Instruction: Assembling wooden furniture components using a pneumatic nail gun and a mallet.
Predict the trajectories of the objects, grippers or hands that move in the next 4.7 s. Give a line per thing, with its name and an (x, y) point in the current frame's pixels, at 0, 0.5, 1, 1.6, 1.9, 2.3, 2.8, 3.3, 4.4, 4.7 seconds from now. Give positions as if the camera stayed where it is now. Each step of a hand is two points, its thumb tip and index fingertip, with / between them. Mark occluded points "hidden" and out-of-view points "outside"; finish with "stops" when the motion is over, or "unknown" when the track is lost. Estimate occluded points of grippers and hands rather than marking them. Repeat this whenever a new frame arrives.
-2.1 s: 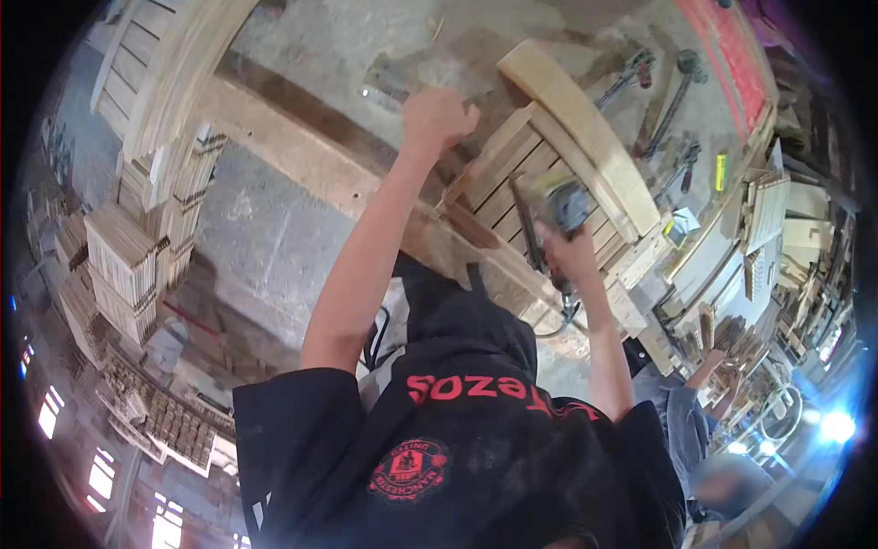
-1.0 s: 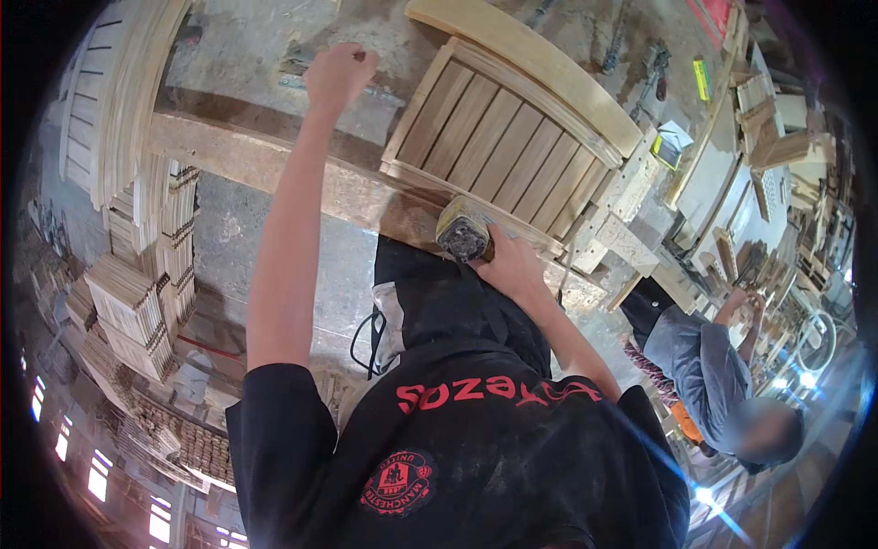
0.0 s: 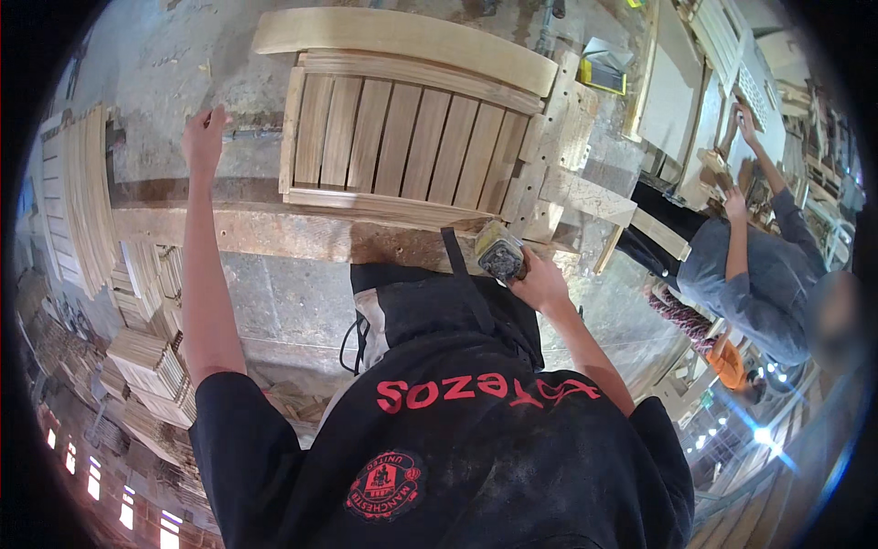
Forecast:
pneumatic nail gun: (499, 254) (583, 219) (597, 213) (591, 227) (602, 252) (608, 270) (617, 283) (609, 235) (599, 217) (592, 221)
metal toggle clamp: (228, 128) (214, 136) (196, 138) stops
left hand: (222, 108)/(224, 119) (209, 129)/(198, 133) outside (537, 269)/(550, 256) (533, 274)/(550, 268) (528, 282)/(549, 281) (526, 288)/(523, 279) (517, 247)/(516, 238) (592, 79)/(590, 66) (626, 88)/(619, 79)
right hand: (505, 279)/(519, 250) (595, 227)/(604, 223) (545, 112)/(542, 116) (591, 226)/(587, 225) (607, 247)/(604, 250) (604, 269)/(603, 272) (616, 283)/(612, 285) (591, 243)/(585, 252) (576, 230)/(579, 239) (570, 230)/(571, 237)

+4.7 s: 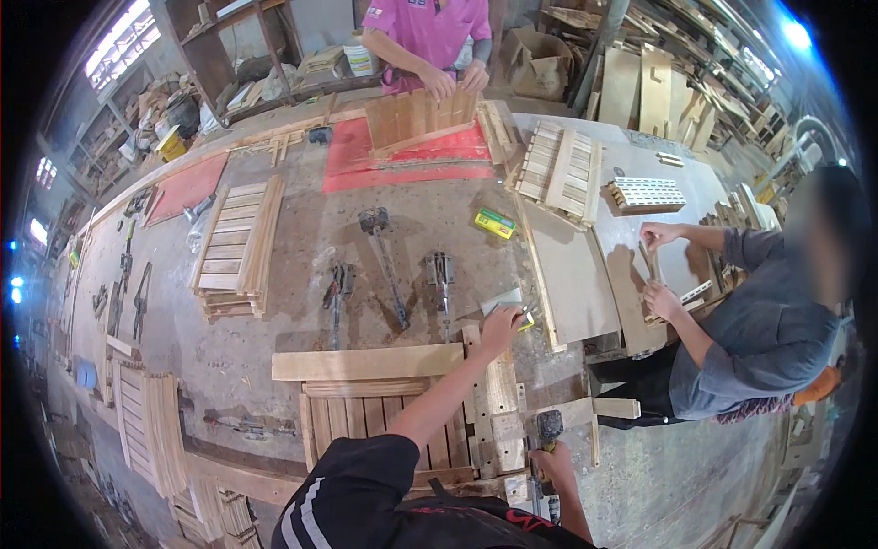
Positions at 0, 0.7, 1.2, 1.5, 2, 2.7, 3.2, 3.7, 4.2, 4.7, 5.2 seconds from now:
pneumatic nail gun: (549, 436) (535, 436) (530, 440) (527, 442) (516, 432) (521, 424) (520, 428) (519, 423) (541, 441) (499, 436) (521, 445)
strip of nails: (519, 316) (448, 424) (488, 331) (505, 307) (409, 432) (435, 427) (407, 462) (429, 448) (488, 401) (468, 408) hidden
left hand: (524, 320)/(518, 316) (451, 414)/(448, 420) (499, 336)/(492, 342) (507, 317)/(498, 316) (411, 428)/(404, 433) (438, 423)/(428, 429) (408, 452)/(403, 459) (428, 441)/(426, 447) (493, 412)/(491, 409) (472, 410)/(467, 409) (442, 480)/(439, 467)
right hand: (534, 452)/(539, 456) (522, 453)/(528, 461) (522, 458)/(526, 462) (515, 460)/(524, 452) (512, 459)/(519, 457) (507, 455)/(509, 458) (508, 458)/(512, 464) (508, 452)/(514, 454) (511, 461)/(517, 460) (506, 448)/(496, 436) (539, 446)/(529, 438)

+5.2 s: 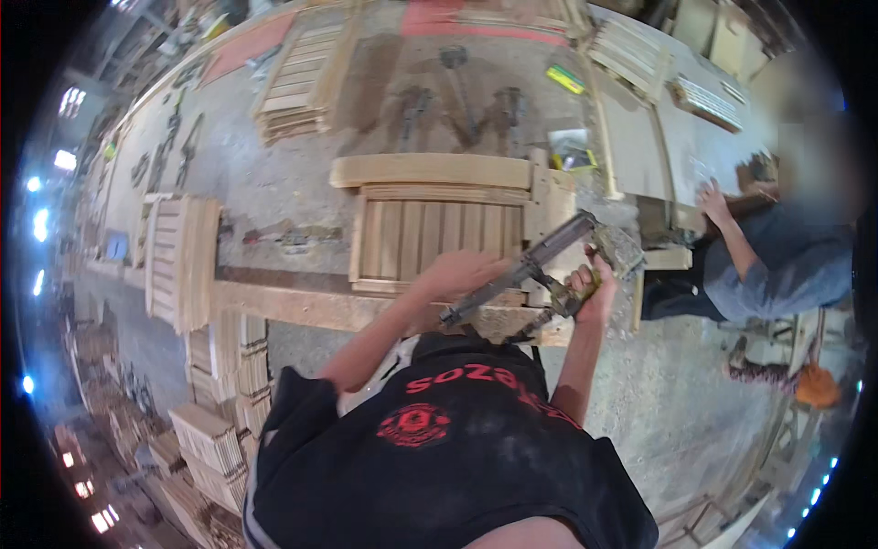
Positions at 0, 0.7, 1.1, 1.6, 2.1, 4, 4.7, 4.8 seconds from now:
pneumatic nail gun: (579, 258) (563, 264) (549, 262) (548, 260) (536, 261) (536, 307) (579, 284) (583, 276)
left hand: (499, 276)/(495, 269) (506, 243)/(541, 260) (490, 249)/(530, 266) (504, 241)/(536, 265) (494, 248)/(522, 264) (387, 251)/(380, 256) (383, 252)/(366, 246) (386, 252)/(364, 243)
right hand: (599, 257)/(589, 249) (579, 272)/(580, 274) (527, 293)/(522, 302) (526, 295)/(526, 305) (568, 258)/(556, 262) (554, 325)/(548, 302) (582, 303)/(587, 296) (589, 288)/(593, 288)

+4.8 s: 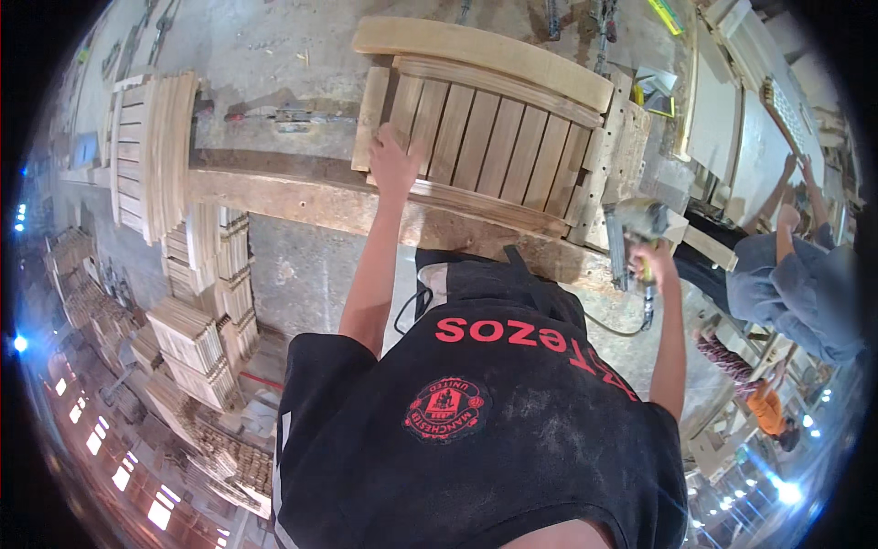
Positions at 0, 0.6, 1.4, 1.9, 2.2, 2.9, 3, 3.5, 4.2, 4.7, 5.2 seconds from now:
slatted wooden panel: (486, 145) (486, 145) (486, 145) (486, 145) (495, 143) (547, 122) (444, 94) (136, 169) (139, 158) stops
metal toggle clamp: (605, 27) (605, 27) (611, 20) (618, 15) (603, 17) stops
left hand: (417, 141)/(391, 126) (408, 131)/(395, 123) (448, 3)/(469, 13) outside (417, 128)/(398, 118) (432, 77)/(427, 81) (289, 72)/(305, 81) (123, 222)/(140, 230) (165, 229)/(151, 233) (169, 233)/(156, 232) (136, 136)/(137, 129)
right hand: (633, 249)/(635, 248) (646, 238)/(655, 231) (613, 63)/(593, 63) (629, 33)/(620, 31) unknown

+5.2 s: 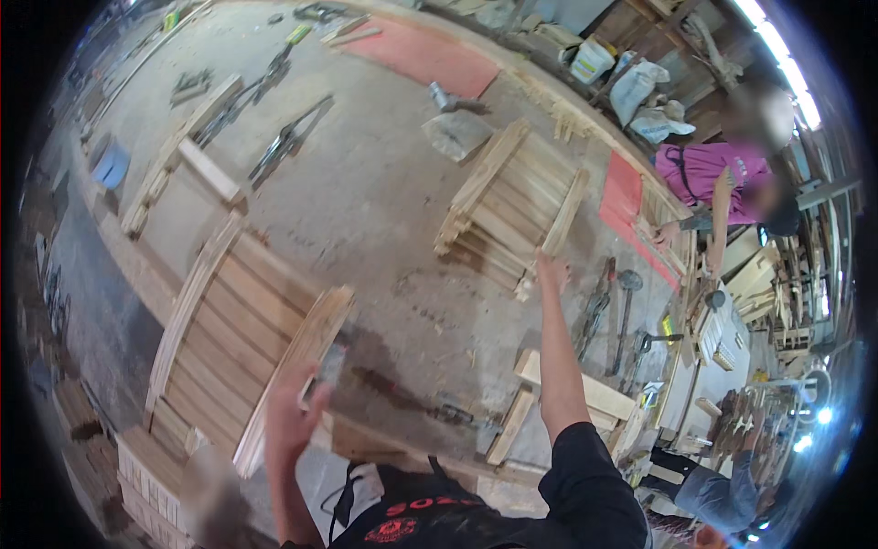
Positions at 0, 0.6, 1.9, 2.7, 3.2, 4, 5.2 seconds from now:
slatted wooden panel: (519, 203) (539, 293) (543, 436) (553, 440) stops
metal toggle clamp: (442, 409) (442, 409) (442, 409) (442, 409) (446, 405) (488, 421) (489, 416)
left hand: (325, 392)/(311, 370) (498, 336)/(511, 333) (513, 418)/(494, 407) (495, 442)/(486, 436) (426, 400)/(414, 396) (486, 442)/(471, 445) (496, 408)/(481, 412)
right hand: (536, 251)/(562, 257) (571, 356)/(568, 355) (558, 476)/(560, 477) (557, 476)/(562, 475) (553, 473)/(562, 470) (555, 477)/(561, 477) (688, 338)/(691, 335)

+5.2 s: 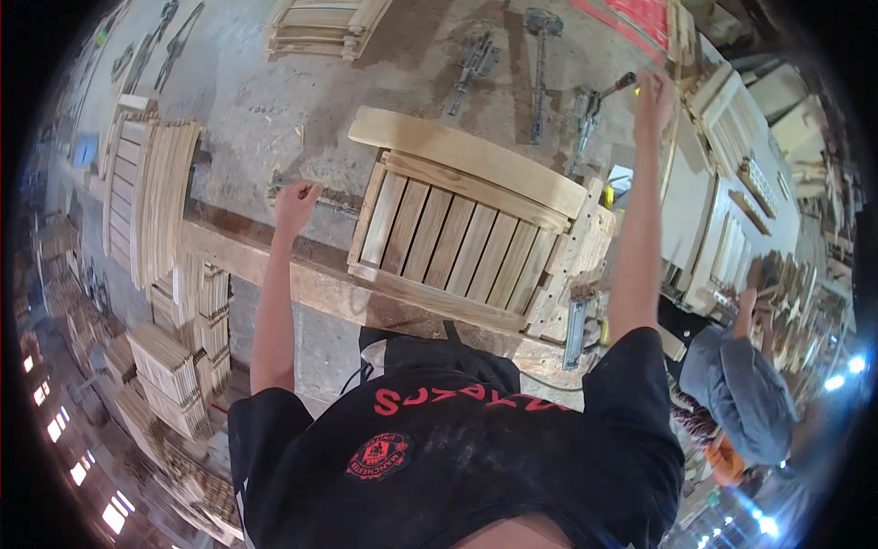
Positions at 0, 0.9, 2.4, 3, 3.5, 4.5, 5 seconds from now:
pneumatic nail gun: (583, 323) (583, 323) (583, 323) (583, 323) (591, 300) (565, 260) (529, 231)
metal toggle clamp: (475, 62) (475, 62) (457, 93) (460, 85) stops
metal toggle clamp: (593, 110) (578, 99) (582, 123) stops
left hand: (316, 185)/(308, 195) (290, 215)/(288, 226) (290, 218)/(291, 234) (288, 198)/(290, 212) (302, 179)/(303, 182) (299, 188)/(297, 195) (302, 190)/(301, 197)
right hand: (638, 78)/(649, 79) (616, 121)/(608, 129) (457, 16)/(452, 42) (598, 274)/(613, 275) (603, 315)/(619, 303) (560, 259)/(561, 268) (520, 233)/(522, 242)

